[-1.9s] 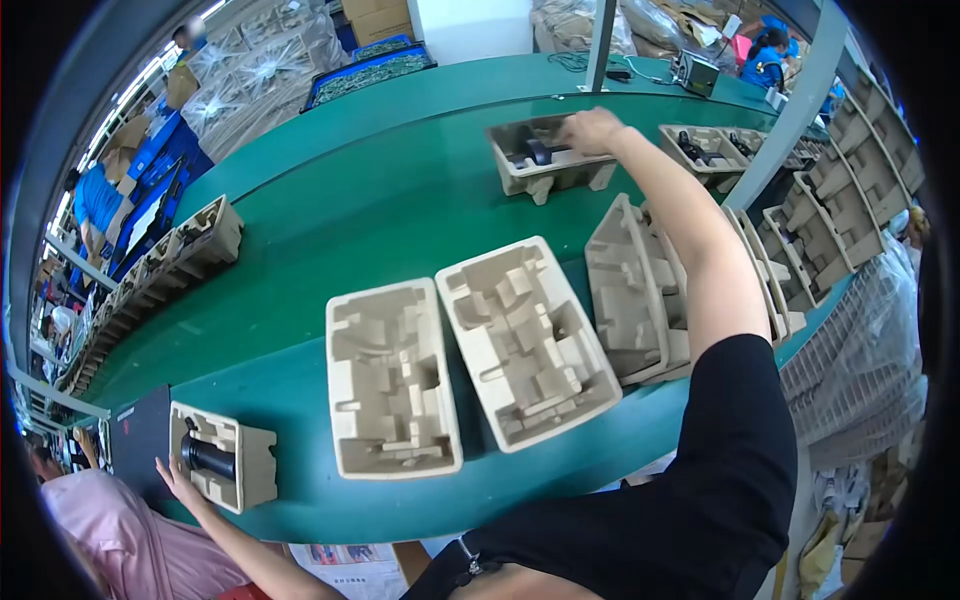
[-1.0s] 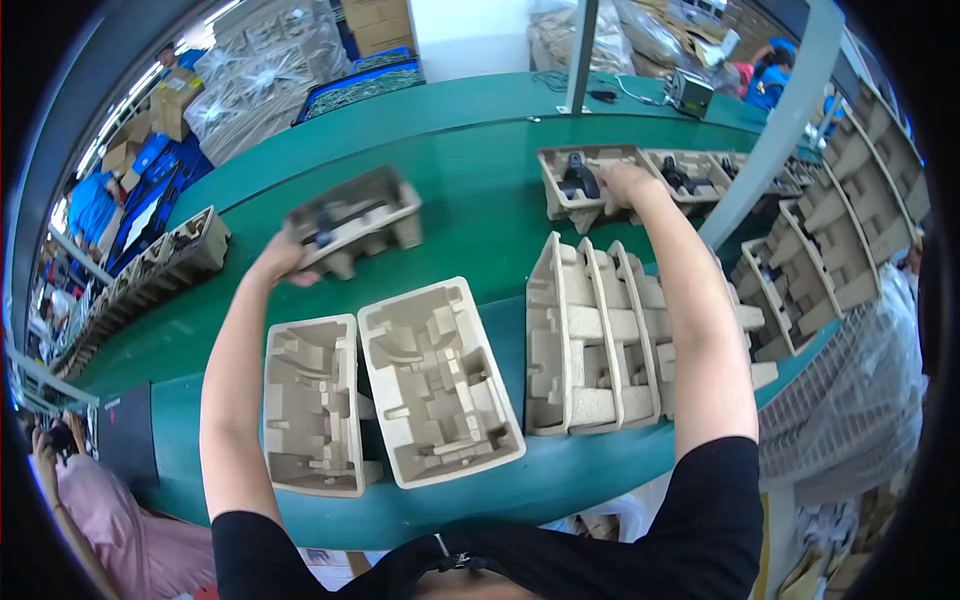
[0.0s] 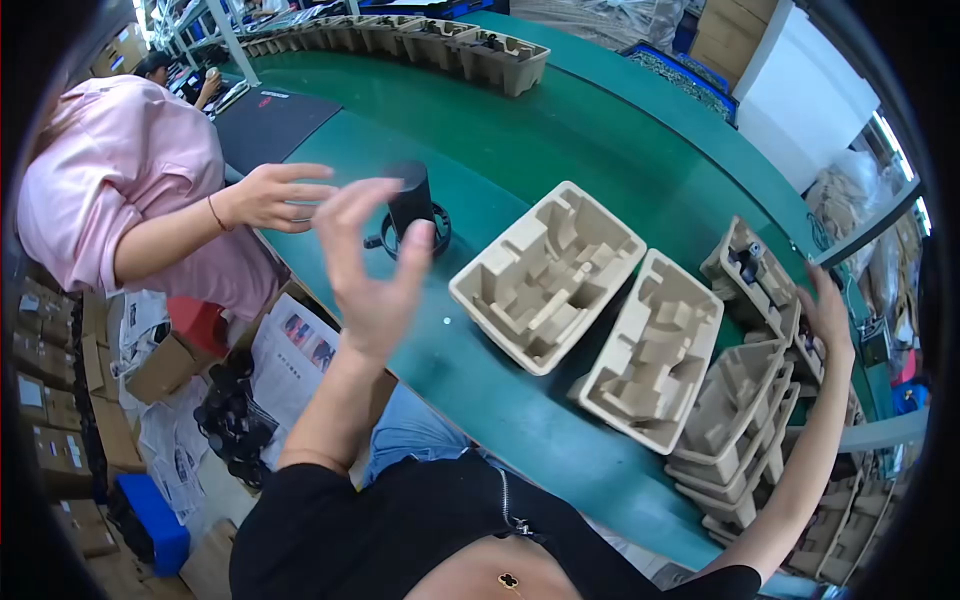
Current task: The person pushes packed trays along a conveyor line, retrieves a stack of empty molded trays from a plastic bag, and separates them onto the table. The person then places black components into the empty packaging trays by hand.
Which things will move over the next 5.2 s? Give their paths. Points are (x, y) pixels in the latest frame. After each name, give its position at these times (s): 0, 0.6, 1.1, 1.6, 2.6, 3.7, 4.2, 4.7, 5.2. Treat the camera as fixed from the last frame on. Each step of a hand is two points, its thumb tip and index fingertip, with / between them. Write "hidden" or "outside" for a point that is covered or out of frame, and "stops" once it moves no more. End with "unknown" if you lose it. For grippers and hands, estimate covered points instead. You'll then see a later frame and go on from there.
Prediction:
molded pulp tray packed with a black component: (807, 337) (711, 226) stops
beige molded pulp tray: (547, 276) (547, 276) (549, 283) (603, 162) (509, 111) stops
beige molded pulp tray: (651, 351) (651, 351) (651, 351) (651, 350) (511, 298) (488, 294) (479, 300) (484, 297) (496, 287)
black cylindrical component with ring mount: (411, 210) (568, 206) (550, 274) (600, 155) (502, 107) stops
left hand: (427, 228)/(382, 174) (546, 187)/(499, 149) (532, 263)/(524, 232) (616, 166)/(605, 157) (462, 238)/(449, 199) (388, 208)/(443, 213) (393, 202)/(441, 211) (401, 200)/(443, 213) (433, 212)/(445, 223)
right hand: (803, 291)/(810, 265) (552, 331)/(568, 288) (571, 348)/(592, 310) (581, 396)/(612, 371) (583, 358)/(610, 332) (592, 321)/(534, 298) (592, 312)/(540, 294) (581, 307)/(536, 292) (569, 305)/(533, 285)

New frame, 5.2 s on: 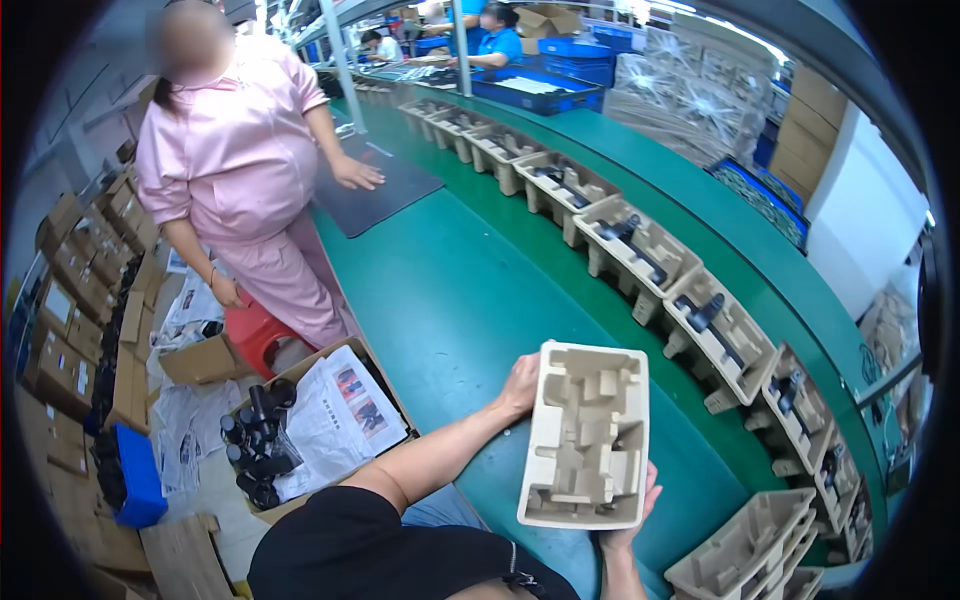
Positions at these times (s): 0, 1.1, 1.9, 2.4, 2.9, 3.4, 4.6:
beige molded pulp tray: (586, 435) (564, 426) (550, 414) (537, 406) (532, 401) (526, 389) (521, 366)
left hand: (550, 351)/(555, 362) (561, 334)/(556, 341) (549, 326)/(546, 332) (541, 326)/(538, 324) (537, 333)/(536, 321) (532, 308)/(532, 315) (518, 296)/(519, 307)
right hand: (665, 483)/(634, 455) (606, 491)/(576, 465) (600, 473)/(559, 459) (555, 473)/(541, 455) (545, 472)/(531, 458) (535, 473)/(519, 459) (519, 460)/(524, 434)

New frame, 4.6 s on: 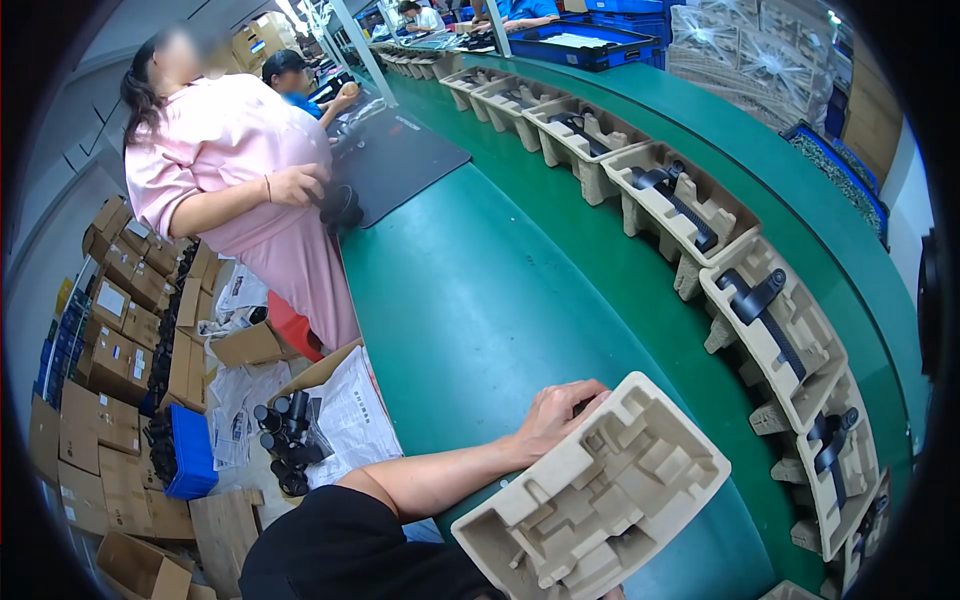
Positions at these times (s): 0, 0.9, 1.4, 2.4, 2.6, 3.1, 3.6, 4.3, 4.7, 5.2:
beige molded pulp tray: (594, 498) (582, 476) (571, 472) (555, 453) (550, 449) (544, 438) (535, 424) (527, 409) (523, 401) (518, 394)
left hand: (607, 398)/(605, 402) (595, 378)/(596, 383) (589, 364)/(590, 370) (578, 346)/(579, 356) (574, 343)/(576, 352) (567, 334)/(568, 345) (558, 323)/(559, 334) (548, 310)/(553, 321) (543, 303)/(549, 316) (538, 297)/(543, 308)
right hand: outside/(581, 562) outside/(572, 546) (538, 583)/(567, 532) (528, 566)/(550, 522) (524, 563)/(547, 519) (517, 553)/(540, 511) (510, 540)/(534, 497) (507, 517)/(528, 483) (497, 509)/(522, 477) (481, 492)/(502, 472)

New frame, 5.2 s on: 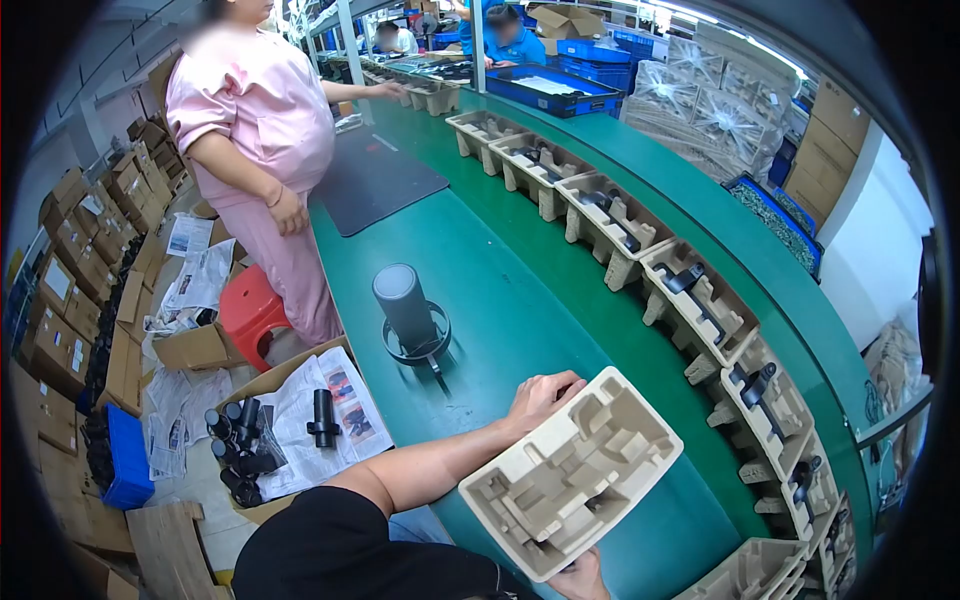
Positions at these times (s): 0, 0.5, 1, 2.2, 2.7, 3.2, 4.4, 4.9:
beige molded pulp tray: (571, 472) (566, 461) (561, 450) (466, 96) hidden hidden hidden hidden
left hand: (582, 383)/(578, 389) (574, 375)/(570, 384) (571, 376)/(564, 383) (547, 338)/(553, 348) unknown
right hand: (530, 558)/(547, 538) (531, 542)/(538, 528) (528, 545)/(532, 524) (516, 501)/(519, 482) unknown

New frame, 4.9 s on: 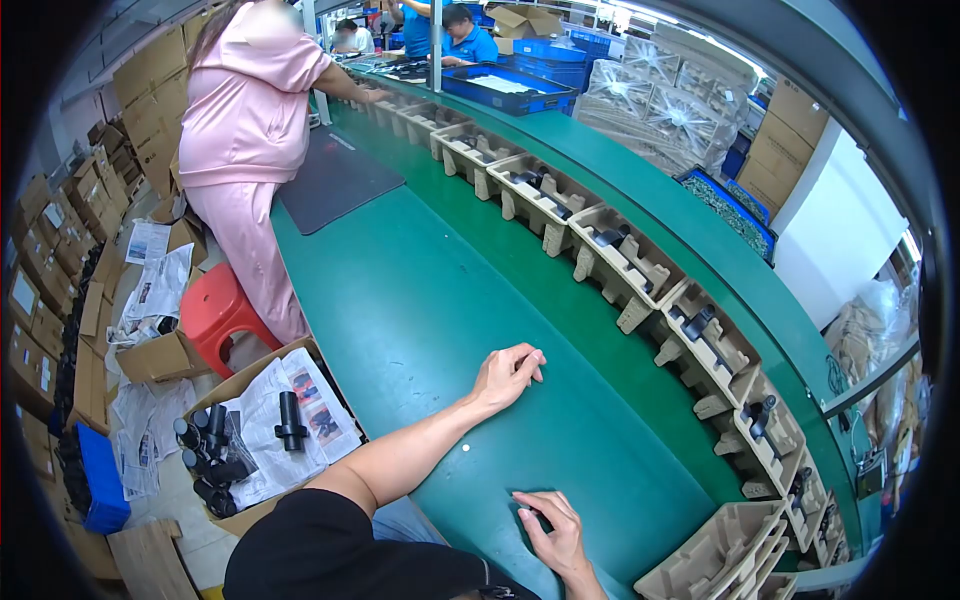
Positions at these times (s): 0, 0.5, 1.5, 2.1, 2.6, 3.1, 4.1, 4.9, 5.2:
beige molded pulp tray: (713, 552) (713, 552) (713, 552) (713, 552) (713, 552) (701, 542) (495, 386) (448, 318) (431, 318)
beige molded pulp tray: (751, 567) (751, 567) (751, 567) (751, 567) (751, 567) (712, 571) (524, 434) (482, 360) (458, 359)
beige molded pulp tray: (770, 579) (770, 579) (770, 579) (770, 579) (770, 579) (722, 592) (580, 465) (608, 470) (609, 461)
left hand: (538, 351)/(540, 362) (530, 345)/(533, 356) (518, 335)/(521, 345) unknown

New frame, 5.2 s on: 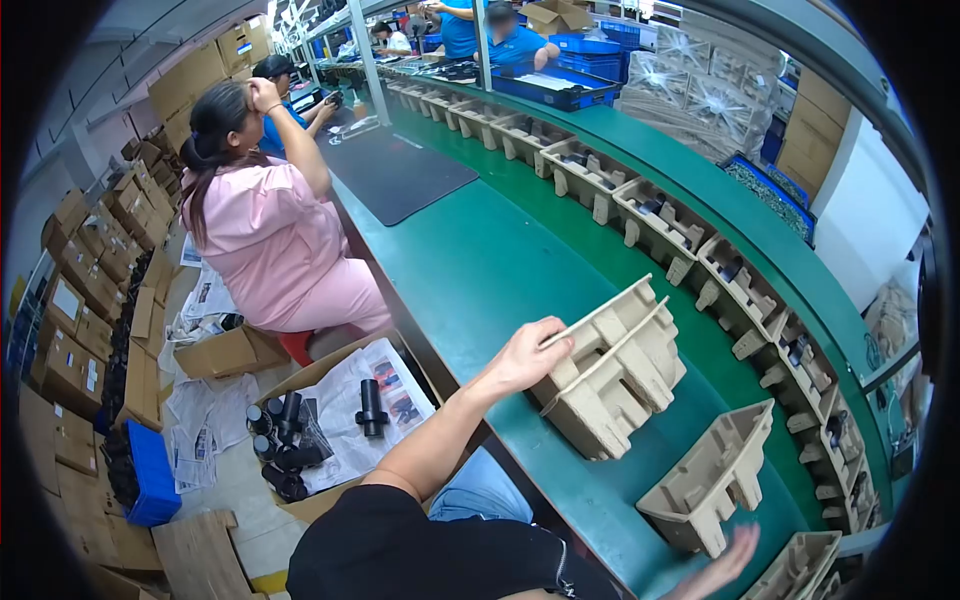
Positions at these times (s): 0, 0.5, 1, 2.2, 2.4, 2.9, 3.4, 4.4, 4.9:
beige molded pulp tray: (594, 345) (576, 327) (561, 323) (536, 300) (538, 294) (470, 256) (456, 261) (431, 176) (431, 176)
beige molded pulp tray: (622, 382) (607, 369) (604, 374) (571, 351) (583, 343) (540, 325) (529, 322) (542, 311) (488, 260)
left hand: (571, 341)/(564, 346) (542, 342)/(538, 333) (525, 362)/(529, 330) (484, 318)/(478, 329) (470, 316)/(484, 314) (464, 280)/(469, 281) (462, 240)/(470, 246) (506, 298)/(511, 260) (456, 257)/(466, 213)
right hand: (746, 537)/(753, 527) (614, 429)/(631, 412) (590, 414)/(625, 396) (599, 367)/(596, 359) (598, 368)/(604, 356) (546, 366)/(570, 356) (546, 352)/(565, 346) (555, 349)/(544, 335) (527, 340)/(535, 328)

